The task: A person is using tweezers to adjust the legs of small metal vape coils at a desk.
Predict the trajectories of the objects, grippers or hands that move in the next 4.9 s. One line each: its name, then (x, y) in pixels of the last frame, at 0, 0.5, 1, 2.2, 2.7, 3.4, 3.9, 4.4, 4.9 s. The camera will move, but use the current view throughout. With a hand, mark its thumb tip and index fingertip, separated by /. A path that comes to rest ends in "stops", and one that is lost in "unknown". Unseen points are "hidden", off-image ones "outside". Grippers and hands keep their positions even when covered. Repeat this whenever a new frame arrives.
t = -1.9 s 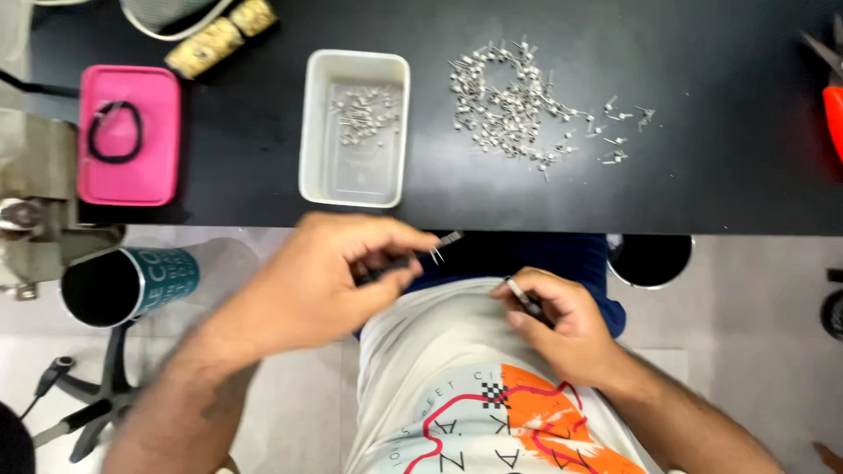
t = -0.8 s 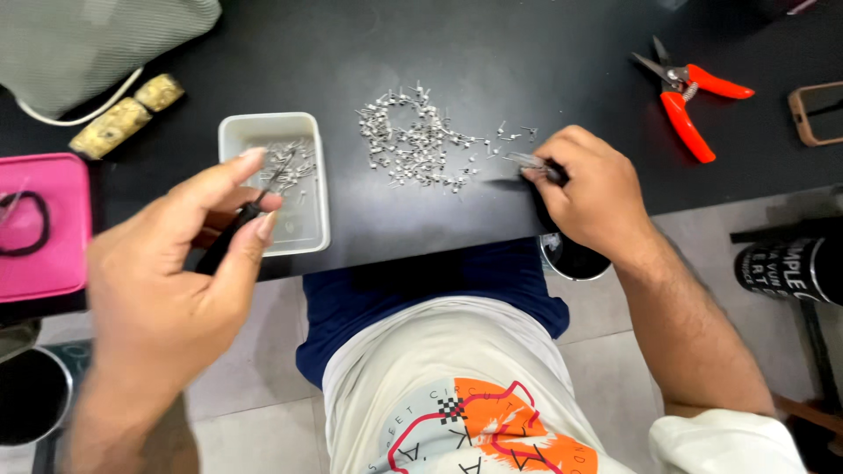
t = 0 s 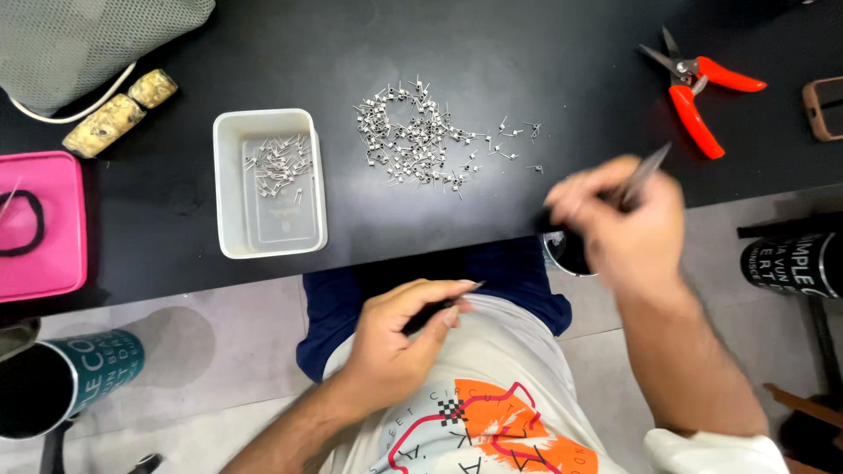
black-handled needle-nose pliers: (632, 184) (535, 262) (519, 278) (466, 312) (462, 317) (462, 339) (473, 294) (475, 296) (493, 287)
thin black-handled coil rod tool: (437, 308) (436, 313) (436, 319) (407, 312) (402, 329) (393, 374) (415, 315) (421, 329) (424, 333)
small metal vape coil: hidden (477, 288) (464, 305) (417, 305) (413, 313) (419, 351) (429, 294) (443, 312) (452, 318)
left hand: (453, 309)/(470, 287) (455, 317)/(469, 294) (455, 331)/(465, 312) (408, 306)/(408, 326) (404, 293)/(406, 353) (411, 342)/(388, 392) (424, 328)/(430, 300) (434, 336)/(447, 313) (441, 343)/(453, 320)
right hand: (560, 200)/(580, 199) (485, 292)/(497, 276) (472, 300)/(479, 288) (452, 317)/(467, 319) (449, 322)/(458, 323) (446, 350)/(456, 338) (459, 303)/(458, 300) (448, 297)/(445, 307) (461, 304)/(467, 303)

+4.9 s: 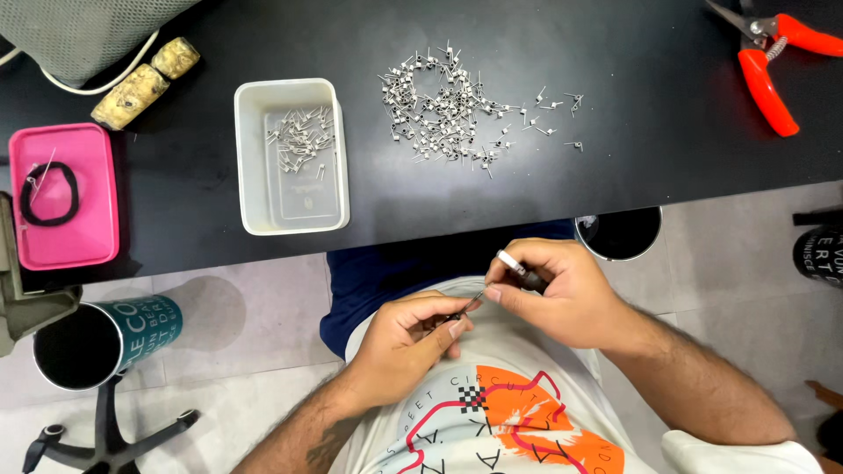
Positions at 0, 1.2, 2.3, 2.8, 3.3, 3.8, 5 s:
black-handled needle-nose pliers: (522, 271) (494, 284) (504, 310) (511, 338) (509, 345) (523, 332) (513, 335)
thin black-handled coil rod tool: (448, 316) (434, 292) (461, 347) (452, 371) (470, 365) (474, 364) (469, 357)
small metal vape coil: (477, 302) (443, 276) (470, 333) (475, 370) (478, 377) (481, 362) (475, 362)
left hand: (464, 327)/(478, 304) (441, 304)/(439, 278) (463, 342)/(460, 333) (468, 378)/(463, 367) (476, 386)/(467, 376) (476, 372)/(468, 366) (468, 366)/(468, 360)
right hand: (487, 287)/(493, 288) (475, 288)/(484, 288) (499, 328)/(502, 302) (508, 360)/(516, 332) (503, 368)/(507, 330) (520, 353)/(518, 319) (510, 359)/(509, 325)

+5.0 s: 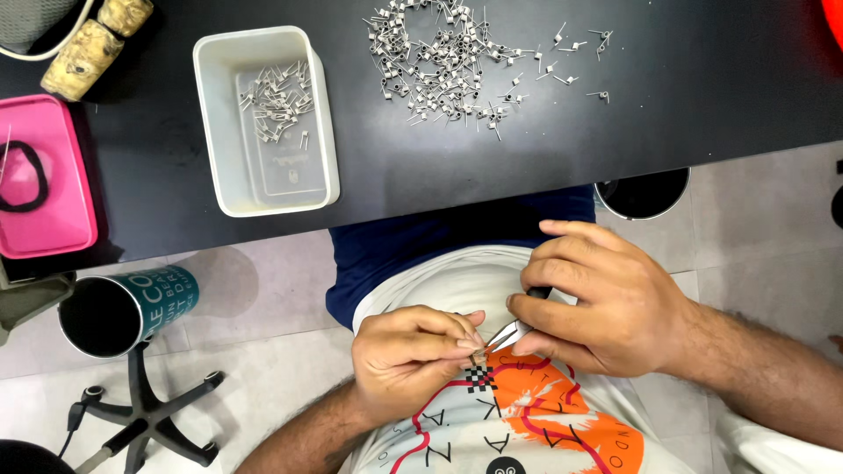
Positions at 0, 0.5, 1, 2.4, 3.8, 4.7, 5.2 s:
black-handled needle-nose pliers: (522, 324) (516, 319) (509, 331) (511, 323) (521, 239) (508, 235) (505, 240)
thin black-handled coil rod tool: (473, 348) (464, 344) (460, 342) (460, 338) (442, 253) (446, 247) (453, 241)
small metal vape coil: (479, 353) (471, 349) (471, 356) (470, 351) (459, 218) stops
left hand: (472, 356)/(471, 351) (468, 358)/(466, 345) (470, 361)/(463, 356) (469, 352)/(464, 345) (455, 256)/(457, 216) (456, 253)/(454, 217) (462, 253)/(459, 216)
right hand: (517, 352)/(518, 311) (508, 340)/(516, 304) (495, 355)/(508, 313) (498, 345)/(512, 300) (505, 240)/(510, 222) (496, 241)/(508, 212) (484, 247)/(498, 217)

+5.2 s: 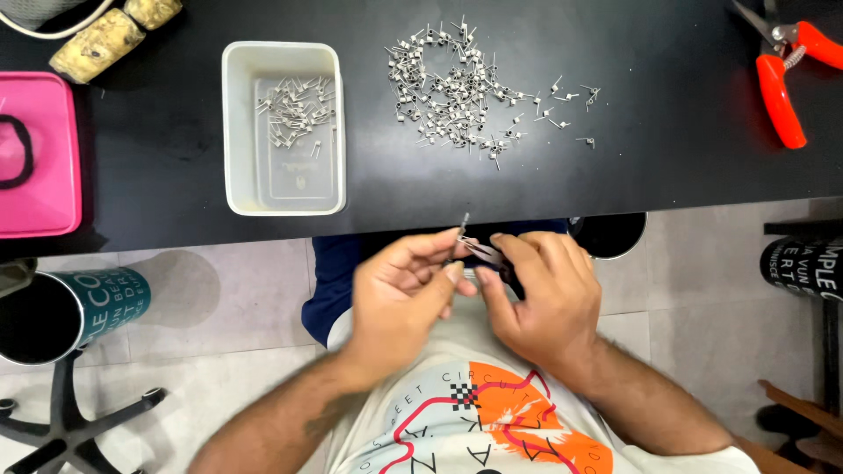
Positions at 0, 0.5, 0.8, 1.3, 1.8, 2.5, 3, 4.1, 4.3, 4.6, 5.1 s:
black-handled needle-nose pliers: (499, 261) (476, 282) (486, 286) (650, 166) (677, 188) (551, 271) (512, 283) (494, 302) (490, 312) (496, 281) (498, 279)
thin black-handled coil rod tool: (450, 258) (404, 293) (304, 259) (263, 146) (462, 287) (462, 300) (439, 299) (426, 329) (433, 342) (425, 307) (425, 296)
small metal vape coil: (462, 238) (435, 278) (356, 236) hidden hidden hidden hidden hidden hidden hidden hidden
small metal vape coil: (587, 141) (587, 141) (587, 141) (587, 141) (542, 205) (489, 280) (445, 267) (446, 305) (445, 327) (438, 281) (438, 273)
left hand: (458, 270)/(458, 235) (419, 302)/(444, 268) (324, 270)/(361, 231) (263, 157)/(287, 65) (487, 287)/(505, 263) (488, 314)/(500, 289) (446, 302)/(453, 265) (449, 294)/(413, 345) (458, 317)/(413, 364) (430, 262)/(429, 323) (433, 261)/(431, 312)
right hand: (480, 265)/(494, 239) (437, 284)/(444, 289) (472, 299)/(457, 293) (628, 163)/(635, 154) (611, 174)/(614, 187) (504, 277)/(503, 257) (501, 285)/(483, 280) (482, 316)/(486, 299) (486, 331)/(478, 308) (480, 288)/(482, 278) (478, 277)/(480, 282)

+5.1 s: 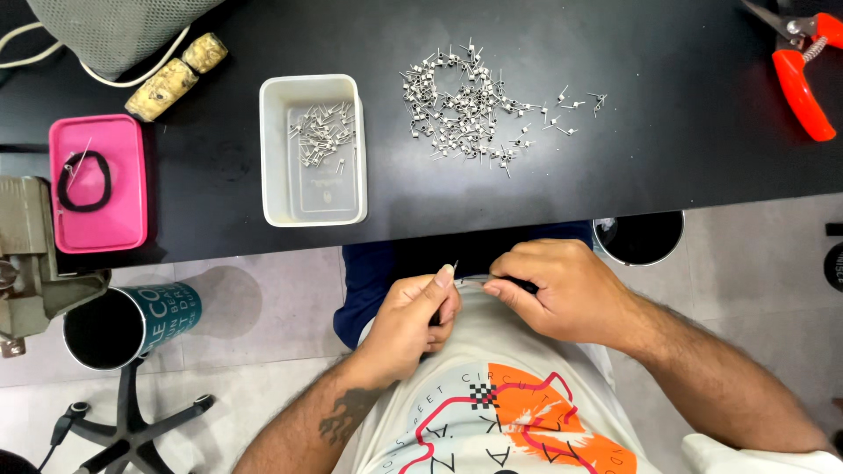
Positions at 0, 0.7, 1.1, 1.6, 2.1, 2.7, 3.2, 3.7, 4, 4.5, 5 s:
black-handled needle-nose pliers: (508, 282) (514, 283) (520, 279) (543, 261) (523, 284) (508, 280) (514, 284) (508, 292) (505, 298) (519, 299) (516, 330)
thin black-handled coil rod tool: (441, 300) (449, 317) (459, 304) (456, 312) (449, 305) (456, 301) (458, 303) (443, 303) (439, 302) (473, 326) (462, 359)
small metal vape coil: (456, 279) (463, 283) (483, 286) (495, 284) (462, 269) (471, 272) (473, 276) (454, 283) (451, 285) (481, 317) (480, 362)
left hand: (448, 266)/(447, 315) (449, 284)/(476, 317) (475, 310)/(482, 282) (472, 311)/(491, 285) (455, 307)/(457, 272) (460, 307)/(471, 275) (463, 309)/(476, 277) (457, 305)/(436, 287) (442, 265)/(440, 319) (479, 327)/(474, 309) (471, 373)/(473, 361)
right hand: (489, 280)/(492, 285) (495, 292)/(497, 284) (490, 288)/(487, 276) (505, 281)/(507, 279) (510, 289)/(507, 277) (497, 284)/(507, 272) (503, 287)/(499, 278) (492, 291)/(497, 298) (487, 295)/(488, 301) (517, 311)/(521, 292) (511, 347)/(513, 318)

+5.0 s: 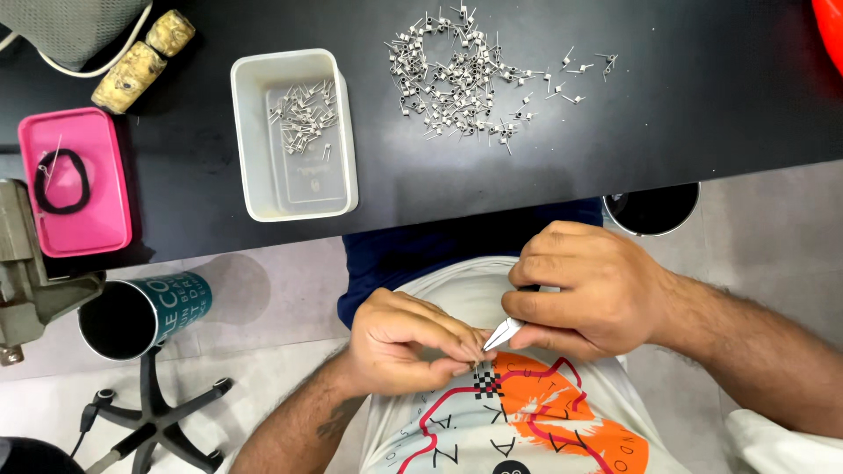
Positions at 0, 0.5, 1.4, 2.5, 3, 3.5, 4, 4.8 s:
black-handled needle-nose pliers: (516, 323) (523, 335) (541, 330) (532, 327) (530, 335) (523, 333) (527, 338) (530, 334)
thin black-handled coil rod tool: (461, 353) (476, 356) (484, 353) (486, 351) (487, 351) (482, 351) (477, 346) (478, 342)
left hand: (470, 368)/(473, 355) (483, 370)/(470, 362) (491, 356)/(481, 358) (484, 358)/(484, 353) (486, 354)/(486, 353) (483, 357)/(482, 354) (487, 364)/(481, 360) (488, 354)/(482, 351)
right hand: (511, 342)/(514, 308) (520, 360)/(517, 317) (537, 350)/(531, 314) (531, 348)/(530, 313) (517, 354)/(530, 319) (512, 354)/(518, 323) (511, 358)/(528, 316) (511, 351)/(532, 314)

